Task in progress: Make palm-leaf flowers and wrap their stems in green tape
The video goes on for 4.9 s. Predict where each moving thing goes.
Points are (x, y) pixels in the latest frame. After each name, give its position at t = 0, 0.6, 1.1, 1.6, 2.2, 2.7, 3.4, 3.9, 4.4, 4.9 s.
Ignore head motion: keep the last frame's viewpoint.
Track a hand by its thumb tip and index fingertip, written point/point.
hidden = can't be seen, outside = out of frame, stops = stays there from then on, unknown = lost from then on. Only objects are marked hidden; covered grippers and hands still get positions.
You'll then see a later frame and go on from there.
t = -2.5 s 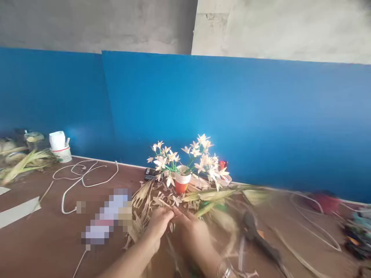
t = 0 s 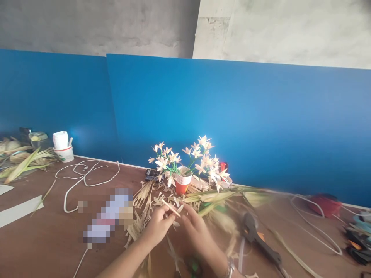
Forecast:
narrow pale palm-leaf strip: (170, 208) (170, 205) (176, 204) (174, 205) (167, 204) (181, 195) hidden hidden hidden hidden
left hand: (176, 212)/(179, 215) (176, 213)/(175, 225) (174, 208)/(177, 217) (178, 212)/(179, 221) (175, 213)/(175, 227) (170, 208)/(171, 223) (160, 213)/(169, 211) (164, 208)/(172, 207) (174, 214)/(178, 214) outside
right hand: (183, 215)/(179, 203) (179, 217)/(171, 211) (186, 213)/(182, 202) unknown

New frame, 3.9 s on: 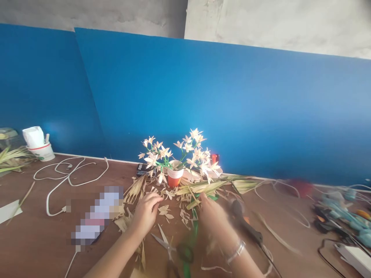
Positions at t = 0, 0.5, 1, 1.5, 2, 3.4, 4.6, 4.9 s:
thin wire flower stem: hidden hidden hidden (179, 216) (177, 203) (176, 207) (171, 200) (174, 204)
left hand: (156, 203)/(164, 201) (166, 208)/(170, 207) (196, 270)/(198, 271) (174, 218)/(174, 219) (175, 203)/(175, 216) (174, 208)/(177, 208) (167, 201)/(164, 193) (175, 216)/(183, 210)
right hand: (209, 211)/(201, 202) (208, 211)/(200, 203) (203, 206)/(200, 206) (190, 219)/(182, 223) (183, 207)/(179, 210) (178, 212)/(177, 215) (181, 204)/(182, 209) (178, 210)/(182, 216)

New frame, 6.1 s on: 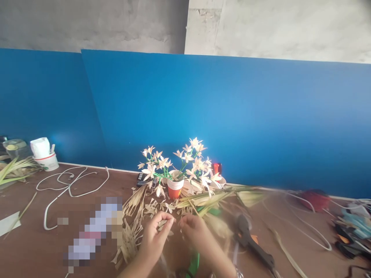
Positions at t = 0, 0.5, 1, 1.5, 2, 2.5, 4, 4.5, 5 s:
thin wire flower stem: (176, 221) (174, 215) (179, 220) (178, 221) (177, 221) (179, 224) (178, 222) (184, 216) (179, 223)
left hand: (173, 219)/(174, 224) (174, 217)/(177, 214) (179, 222)/(181, 225) (177, 222)/(180, 235) (179, 222)/(181, 232) (178, 224)/(181, 232) (178, 229)/(181, 229) (181, 233)/(180, 217) (182, 227)/(184, 231)
right hand: (178, 222)/(181, 231) (181, 220)/(176, 218) (183, 218)/(181, 225) (183, 220)/(183, 225) (182, 220)/(179, 224) (181, 215)/(181, 222) (182, 218)/(187, 231) (188, 213)/(196, 228) (181, 221)/(178, 221)

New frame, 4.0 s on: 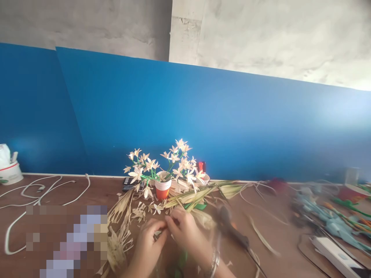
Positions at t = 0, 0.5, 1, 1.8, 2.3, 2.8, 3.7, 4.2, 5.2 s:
thin wire flower stem: (166, 220) (172, 214) (168, 221) (171, 223) (167, 218) (167, 221) (168, 222) (167, 221) (157, 213)
black hot glue gun: (229, 228) (229, 228) (229, 228) (229, 228) (229, 224) (215, 220) (183, 211) (185, 207) (170, 222)
left hand: (167, 227)/(169, 227) (169, 230)/(169, 215) (171, 224)/(172, 228) (170, 226)/(169, 231) (166, 221)/(168, 227) (167, 222)/(168, 228) (167, 225)/(172, 222) (165, 222)/(166, 226) (157, 213)/(159, 218)
right hand: (170, 216)/(176, 227) (175, 211)/(184, 223) (169, 219)/(167, 220) (182, 212)/(181, 213) (234, 232)/(230, 223) unknown

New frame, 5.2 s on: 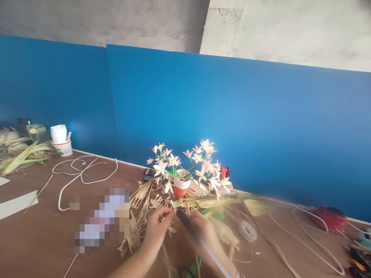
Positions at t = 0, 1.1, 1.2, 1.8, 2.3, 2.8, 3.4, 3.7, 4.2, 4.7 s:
black hot glue gun: (188, 224) (189, 223) (189, 223) (202, 222) (256, 245) (256, 249) stops
small palm-leaf petal piece: hidden hidden hidden hidden hidden hidden (179, 216) (178, 212) (175, 208) (172, 209)
right hand: (186, 229)/(187, 233) (187, 230)/(186, 233) (188, 230)/(186, 233) (196, 231)/(197, 235) (261, 258)/(249, 237) (183, 225)/(182, 226) (187, 214)/(185, 218) (184, 212)/(183, 217) (176, 214)/(175, 222) (174, 213)/(171, 219)

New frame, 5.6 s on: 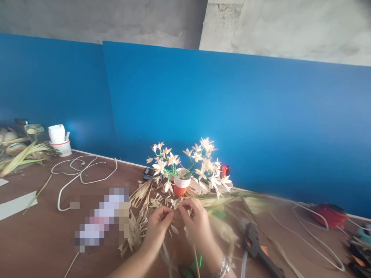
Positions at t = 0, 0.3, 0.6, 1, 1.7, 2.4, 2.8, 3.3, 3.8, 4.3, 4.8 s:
left hand: (176, 212)/(174, 217) (176, 212)/(175, 217) (177, 212)/(175, 217) (178, 214)/(176, 220) (179, 214)/(178, 220) (179, 215)/(178, 218) (176, 218)/(177, 215) (175, 218)/(177, 217) (175, 219)/(179, 220) (176, 219)/(179, 221) (174, 215)/(177, 215)
right hand: (183, 207)/(180, 209) (183, 208)/(181, 210) (183, 208)/(182, 211) (187, 199)/(182, 204) (181, 204)/(181, 210) (180, 209)/(183, 216) (180, 210)/(183, 216) (180, 209)/(182, 216) (180, 210)/(183, 217) (180, 209)/(183, 216) (181, 207)/(183, 213)

